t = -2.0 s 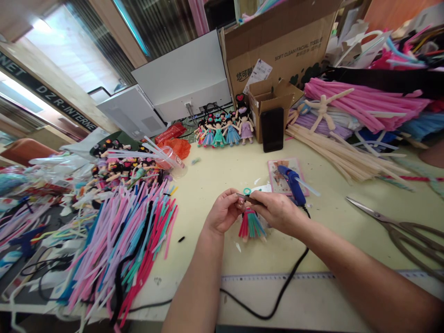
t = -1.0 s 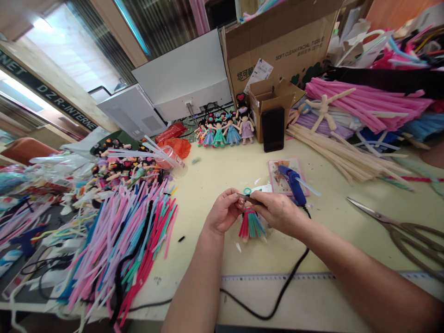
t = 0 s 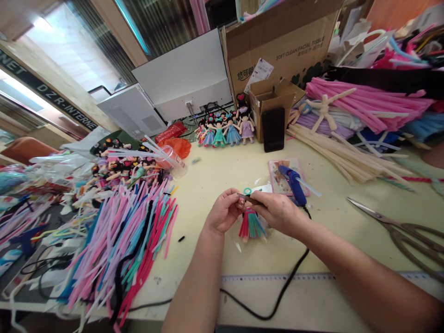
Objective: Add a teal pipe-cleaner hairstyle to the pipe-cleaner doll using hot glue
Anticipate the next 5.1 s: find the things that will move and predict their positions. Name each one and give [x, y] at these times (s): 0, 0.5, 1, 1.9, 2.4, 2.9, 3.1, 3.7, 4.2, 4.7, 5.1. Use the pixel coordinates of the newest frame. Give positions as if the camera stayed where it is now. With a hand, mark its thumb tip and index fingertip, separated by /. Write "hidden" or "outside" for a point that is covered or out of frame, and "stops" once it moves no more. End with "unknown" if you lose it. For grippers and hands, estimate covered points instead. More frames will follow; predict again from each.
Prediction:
black-handled scissors: [255, 201] [255, 201] [255, 201] [255, 201] [261, 214] [262, 202] [268, 215] [363, 258] [369, 250] stops
small pink decoration: hidden hidden hidden hidden [239, 192] [235, 188] [234, 189] [245, 197] [246, 195] stops
left hand: [242, 195]/[240, 198] [242, 195]/[240, 198] [242, 195]/[240, 198] [242, 195]/[240, 198] [239, 191]/[237, 196] [235, 190]/[233, 190] [233, 190]/[233, 190] [245, 199]/[244, 199] [245, 195]/[244, 197] [253, 197]/[252, 199] [248, 194]/[248, 197]
right hand: [254, 205]/[256, 209] [253, 205]/[256, 209] [253, 205]/[256, 209] [253, 206]/[256, 209] [250, 205]/[254, 209] [255, 199]/[261, 201] [259, 199]/[257, 190] [333, 226]/[327, 216] [247, 198]/[250, 200] [253, 199]/[257, 204] [251, 191]/[255, 198]

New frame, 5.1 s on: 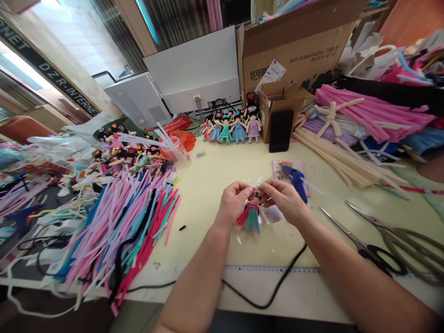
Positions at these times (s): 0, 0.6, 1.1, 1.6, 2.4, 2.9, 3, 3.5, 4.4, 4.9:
pipe-cleaner doll with red and teal skirt: [251, 211] [251, 211] [251, 211] [251, 211] [251, 211] [251, 211] [251, 211] [251, 211] [243, 202] [248, 214]
left hand: [254, 188]/[253, 191] [255, 189]/[253, 191] [255, 188]/[255, 187] [253, 187]/[254, 189] [255, 188]/[255, 190] [254, 188]/[252, 190] [255, 190]/[252, 191] [250, 187]/[246, 187] [248, 193]/[245, 183] [253, 205]/[250, 195]
right hand: [258, 184]/[260, 192] [258, 185]/[257, 195] [255, 189]/[259, 195] [254, 190]/[258, 196] [255, 189]/[259, 193] [257, 189]/[262, 187] [257, 190]/[260, 187] [259, 191]/[257, 186] [265, 193]/[258, 193] [262, 199]/[257, 196]

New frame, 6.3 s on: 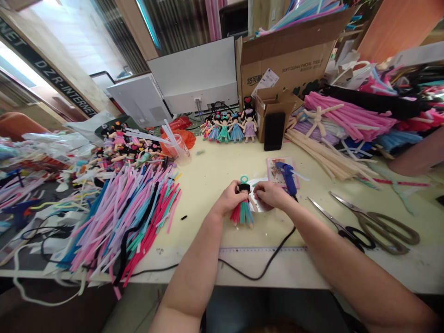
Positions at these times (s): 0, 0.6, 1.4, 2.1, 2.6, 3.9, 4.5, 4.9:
blue hot glue gun: [288, 175] [288, 175] [288, 175] [293, 171] [282, 167] [270, 178] stops
right hand: [258, 193]/[254, 194] [258, 191]/[254, 188] [283, 196]/[288, 198] [285, 171]/[285, 174] [275, 166]/[271, 173] [261, 181]/[265, 186] stops

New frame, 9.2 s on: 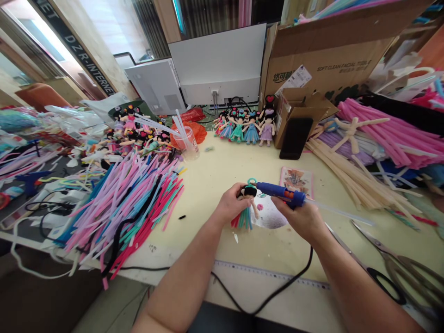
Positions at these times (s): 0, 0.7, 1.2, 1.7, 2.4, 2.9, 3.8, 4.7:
pipe-cleaner doll with red and teal skirt: [246, 205] [246, 204] [247, 206] [247, 206] [245, 203] [241, 200] [238, 199] [236, 194]
blue hot glue gun: [285, 193] [285, 193] [288, 192] [288, 191] [294, 188] [297, 183] [310, 205] [311, 201]
left hand: [252, 202]/[251, 190] [251, 200]/[250, 188] [251, 201]/[252, 190] [251, 201]/[251, 190] [251, 199]/[249, 187] [247, 192]/[244, 185] [244, 189]/[240, 183] [243, 184]/[237, 180]
right hand: [273, 198]/[278, 204] [274, 197]/[278, 204] [276, 196]/[277, 200] [277, 196]/[278, 203] [281, 191]/[282, 194] [292, 185]/[288, 184] [299, 212]/[301, 200] [296, 146]/[299, 146]

